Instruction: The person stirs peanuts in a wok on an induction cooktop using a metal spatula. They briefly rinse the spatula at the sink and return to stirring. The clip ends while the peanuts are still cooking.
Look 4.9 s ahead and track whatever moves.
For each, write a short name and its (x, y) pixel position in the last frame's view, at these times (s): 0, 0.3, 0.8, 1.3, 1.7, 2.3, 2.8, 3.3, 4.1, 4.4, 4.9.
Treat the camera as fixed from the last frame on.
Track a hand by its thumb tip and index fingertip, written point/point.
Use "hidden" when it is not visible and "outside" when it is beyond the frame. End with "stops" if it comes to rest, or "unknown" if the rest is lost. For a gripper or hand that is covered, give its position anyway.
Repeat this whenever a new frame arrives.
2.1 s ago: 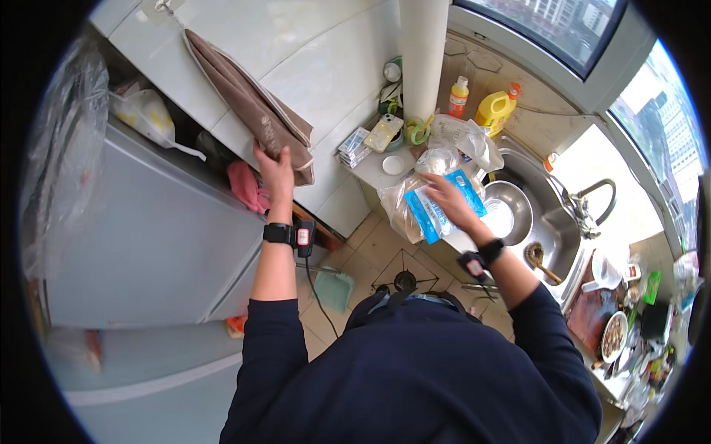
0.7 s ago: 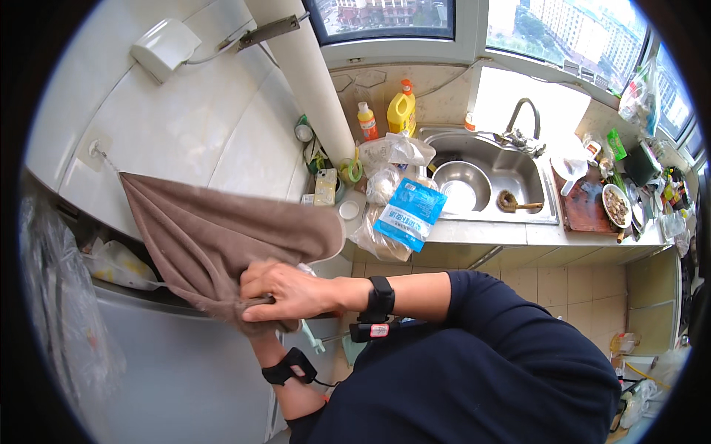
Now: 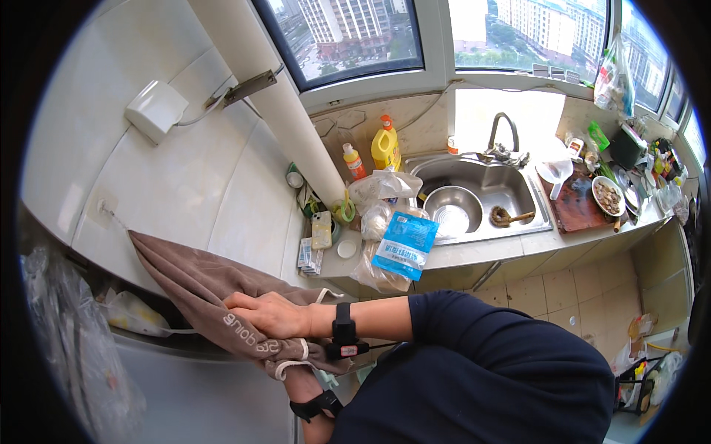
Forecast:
brown hand towel: (228, 300) (243, 295) (234, 302) (245, 310) (274, 276) hidden hidden hidden hidden hidden hidden
left hand: (256, 343)/(256, 325) (232, 336)/(243, 300) (255, 324)/(246, 306) (251, 324)/(242, 312) (394, 281)/(389, 278) (622, 247)/(620, 250) (669, 254)/(666, 257) (694, 257)/(692, 261) unknown
right hand: (245, 325)/(226, 312) (257, 308)/(237, 280) (252, 318)/(243, 312) (321, 337)/(297, 335) (551, 288)/(541, 271) (626, 314)/(626, 310) (656, 316)/(656, 317) unknown

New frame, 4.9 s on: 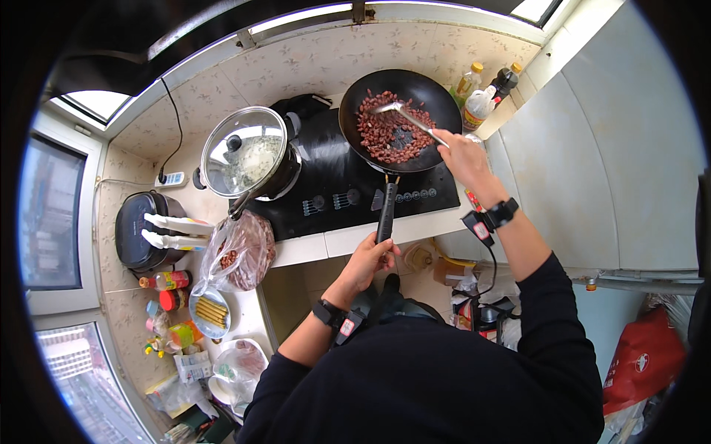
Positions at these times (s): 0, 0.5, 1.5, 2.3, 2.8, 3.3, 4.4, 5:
metal spatula: (411, 120) (431, 142) (414, 111) (418, 106) (453, 157) (450, 125) (440, 146) (512, 267)
left hand: (389, 240)/(392, 237) (388, 243)/(391, 242) (387, 243)/(392, 241) (384, 241)/(389, 240) (385, 240)/(389, 241) (385, 242)/(389, 241) (357, 226)/(372, 228) (361, 227)/(376, 229)
right hand: (445, 148)/(440, 133) (478, 154)/(472, 144) (444, 135)/(441, 124) (443, 125)/(439, 115) (502, 163)/(492, 155) (484, 144)/(476, 144) (525, 209)/(509, 201) (637, 290)/(624, 284)

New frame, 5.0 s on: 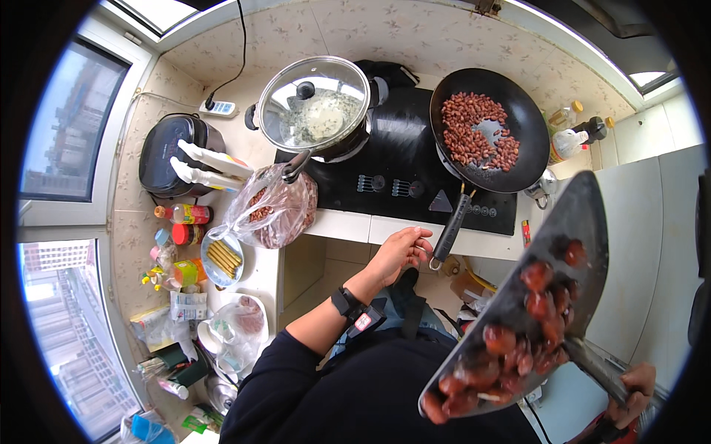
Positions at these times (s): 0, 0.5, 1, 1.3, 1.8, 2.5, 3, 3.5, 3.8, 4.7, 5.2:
metal spatula: (550, 327) (545, 351) (528, 161) (503, 143) (531, 183) (537, 195) (505, 144) (528, 158) (523, 140) (504, 153) (525, 145)
red peanuts: (475, 131) (475, 131) (479, 134) (480, 134) (493, 149) (483, 144) (481, 139) (488, 144) (488, 138) (491, 151) (489, 141)
left hand: (418, 228)/(431, 234) (428, 230)/(440, 236) (446, 241)/(450, 246) (444, 240)/(447, 245) (442, 241)/(447, 244) (439, 244)/(445, 239) (438, 245)/(443, 247) (438, 246)/(442, 250) stops
right hand: (635, 394)/(627, 381) (633, 397)/(622, 377) (562, 229)/(563, 207) (525, 193)/(524, 169) (572, 220)/(568, 201) (578, 219)/(573, 203) (538, 178)/(533, 159) (559, 182)/(556, 168) (548, 174)/(546, 158) (550, 187)/(540, 168) (559, 180)/(553, 165)

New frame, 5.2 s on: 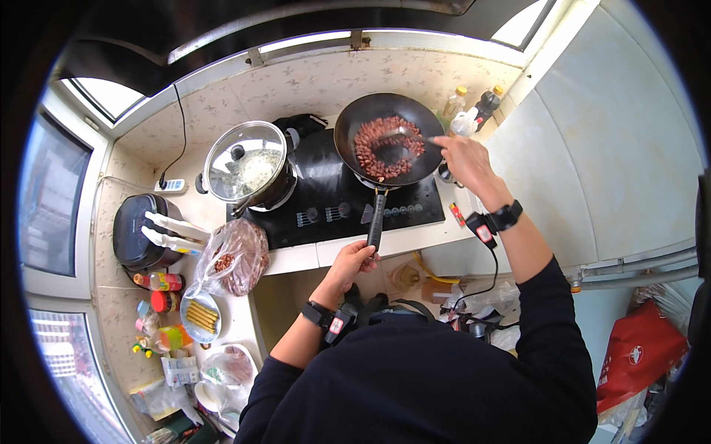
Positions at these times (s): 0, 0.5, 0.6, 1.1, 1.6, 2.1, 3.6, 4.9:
metal spatula: (409, 137) (433, 160) (426, 166) (394, 144) (412, 133) (430, 155) (408, 151) (403, 146)
right hand: (447, 150)/(439, 141) (478, 164)/(469, 153) (466, 164)/(457, 152) (437, 161)/(427, 147) (445, 146)/(444, 137) (483, 159)/(469, 151) (450, 162)/(440, 154) (443, 165)/(432, 151)

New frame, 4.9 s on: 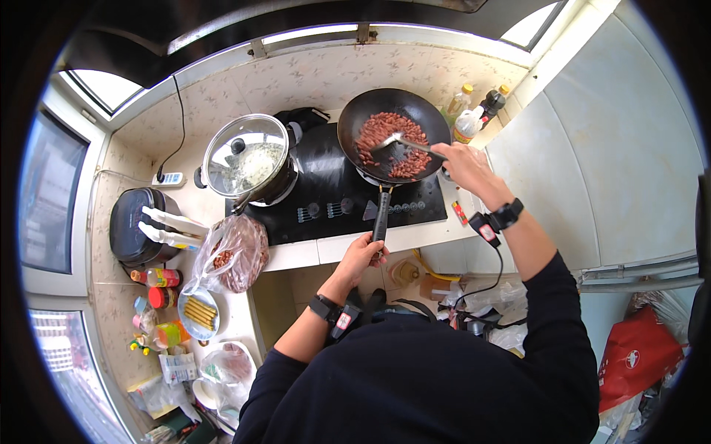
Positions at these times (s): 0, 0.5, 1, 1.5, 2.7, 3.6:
metal spatula: (409, 143) (445, 124) (410, 142) (423, 123) (422, 140) (436, 144)
red peanuts: (392, 143) (385, 142) (371, 135) (374, 140) stops
right hand: (449, 164)/(438, 149) (479, 129)/(479, 136) (452, 148)/(449, 149) (481, 150)/(473, 137) (474, 191)/(469, 175) (475, 206)/(473, 190)

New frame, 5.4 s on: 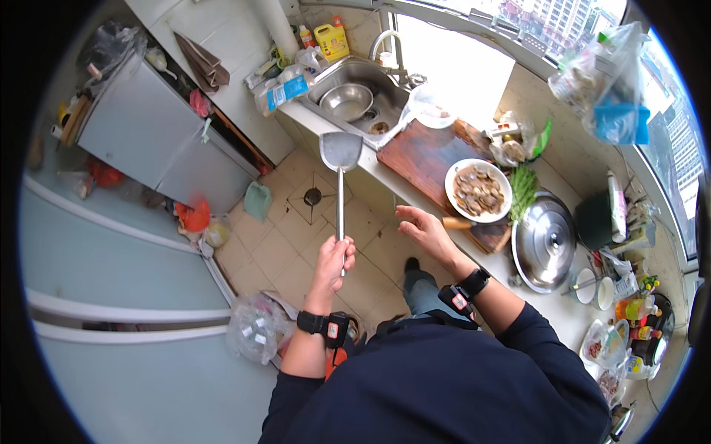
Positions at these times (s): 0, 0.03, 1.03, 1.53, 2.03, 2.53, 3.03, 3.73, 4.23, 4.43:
metal spatula: (341, 183) (340, 178) (357, 102) (366, 107) (358, 113) (359, 120) (357, 122) stops
left hand: (349, 240)/(352, 240) (346, 233)/(349, 234) (334, 117)/(335, 121) (342, 117)/(342, 121) (337, 123)/(338, 127) (339, 130)/(338, 132) (338, 129)/(338, 133) stops
right hand: (405, 229)/(401, 209) (400, 217)/(397, 200) (388, 80)/(386, 78) (389, 83)/(385, 77) (382, 141)/(381, 146) (381, 129)/(382, 132) (379, 135)/(381, 139) (376, 135)/(377, 138) (379, 138)/(381, 142) (373, 138)/(374, 141)

